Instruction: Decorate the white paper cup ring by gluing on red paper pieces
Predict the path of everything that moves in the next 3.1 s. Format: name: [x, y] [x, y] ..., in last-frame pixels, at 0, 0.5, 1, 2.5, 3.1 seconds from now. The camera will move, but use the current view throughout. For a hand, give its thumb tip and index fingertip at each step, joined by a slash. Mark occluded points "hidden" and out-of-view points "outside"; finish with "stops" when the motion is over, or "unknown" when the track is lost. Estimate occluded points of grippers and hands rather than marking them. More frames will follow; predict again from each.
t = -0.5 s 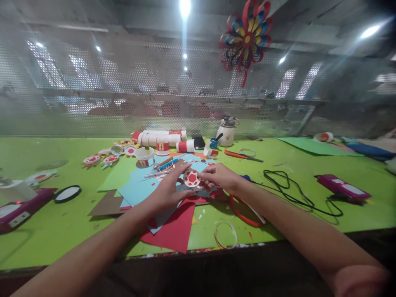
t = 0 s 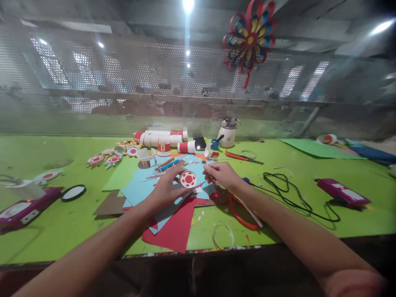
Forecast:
right hand: [200, 167]/[205, 177] [197, 183]/[200, 187] [196, 184]/[200, 188] [203, 175]/[204, 179] [197, 180]/[201, 186]

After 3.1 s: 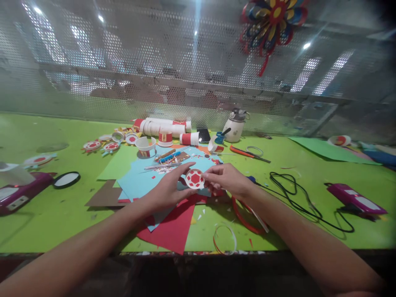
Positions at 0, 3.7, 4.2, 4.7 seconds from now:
white paper cup ring with red decorations: [195, 179] [170, 158] [179, 160] [184, 164]
blue hot glue gun: [251, 179] [246, 155] stops
left hand: [195, 190]/[195, 164] [171, 156]/[173, 150] [179, 161]/[183, 157] [184, 166]/[188, 159]
right hand: [200, 176]/[203, 183] [252, 156]/[251, 154] [225, 260]/[217, 235] outside/[284, 290]

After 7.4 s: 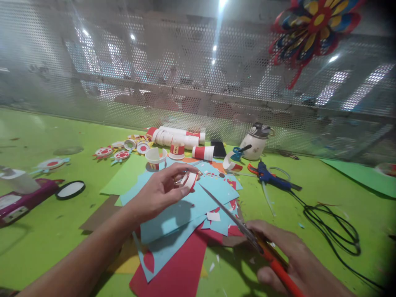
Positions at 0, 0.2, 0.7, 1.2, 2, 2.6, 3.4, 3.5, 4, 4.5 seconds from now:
white paper cup ring with red decorations: [190, 181] [191, 181] [192, 184] [192, 186] [194, 186] [193, 185] [193, 188] stops
large scissors with red and yellow handles: [257, 243] [255, 242] [255, 246] [256, 250] [259, 254] [263, 249] [263, 250] [263, 250] [265, 251] [266, 253]
left hand: [193, 188]/[199, 175] [194, 188]/[199, 174] [195, 192]/[201, 179] [196, 193]/[202, 179] [197, 196]/[202, 179] [192, 195]/[200, 176] [193, 197]/[205, 180] stops
right hand: [249, 269]/[246, 244] [247, 270]/[245, 251] [247, 266]/[240, 244] [246, 267]/[237, 239] [248, 267]/[240, 253] [255, 261]/[238, 256] [264, 267]/[237, 249] [265, 273]/[236, 254] [262, 269]/[240, 260] [260, 267]/[238, 259]

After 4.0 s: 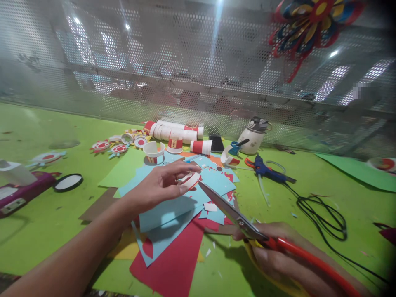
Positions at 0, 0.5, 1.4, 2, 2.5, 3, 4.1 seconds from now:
large scissors with red and yellow handles: [257, 234] [259, 235] [255, 226] [256, 232] [254, 233] [252, 234] [250, 233]
left hand: [192, 187]/[202, 171] [191, 189]/[201, 172] [194, 195]/[194, 151] [199, 192]/[198, 161] [201, 195]/[198, 165] stops
right hand: [254, 252]/[235, 246] [253, 250]/[233, 245] [259, 244]/[236, 229] [242, 243]/[238, 248] unknown

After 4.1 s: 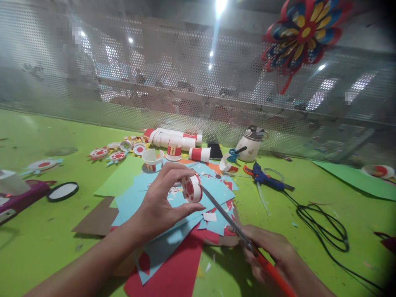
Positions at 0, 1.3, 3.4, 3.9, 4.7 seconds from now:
white paper cup ring with red decorations: [192, 188] [193, 188] [190, 195] stops
large scissors with red and yellow handles: [251, 245] [250, 247] hidden [259, 259] hidden
left hand: [202, 205]/[197, 175] [203, 203]/[197, 175] [185, 186]/[204, 197] [185, 187]/[203, 198] [185, 187]/[203, 201]
right hand: [253, 257]/[233, 249] [247, 254]/[225, 240] unknown

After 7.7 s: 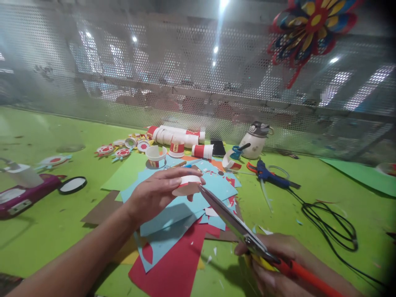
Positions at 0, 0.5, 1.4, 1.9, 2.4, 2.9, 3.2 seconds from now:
white paper cup ring with red decorations: [188, 186] [192, 181] [189, 178] [190, 180] [194, 183] stops
large scissors with red and yellow handles: [259, 248] [252, 242] [241, 232] [243, 233] [243, 230] [247, 233] [248, 232]
left hand: [183, 183]/[200, 177] [195, 195]/[198, 167] [195, 186]/[193, 167] [195, 189]/[194, 170] [195, 192]/[197, 166] [196, 192]/[199, 167] [197, 194]/[198, 168]

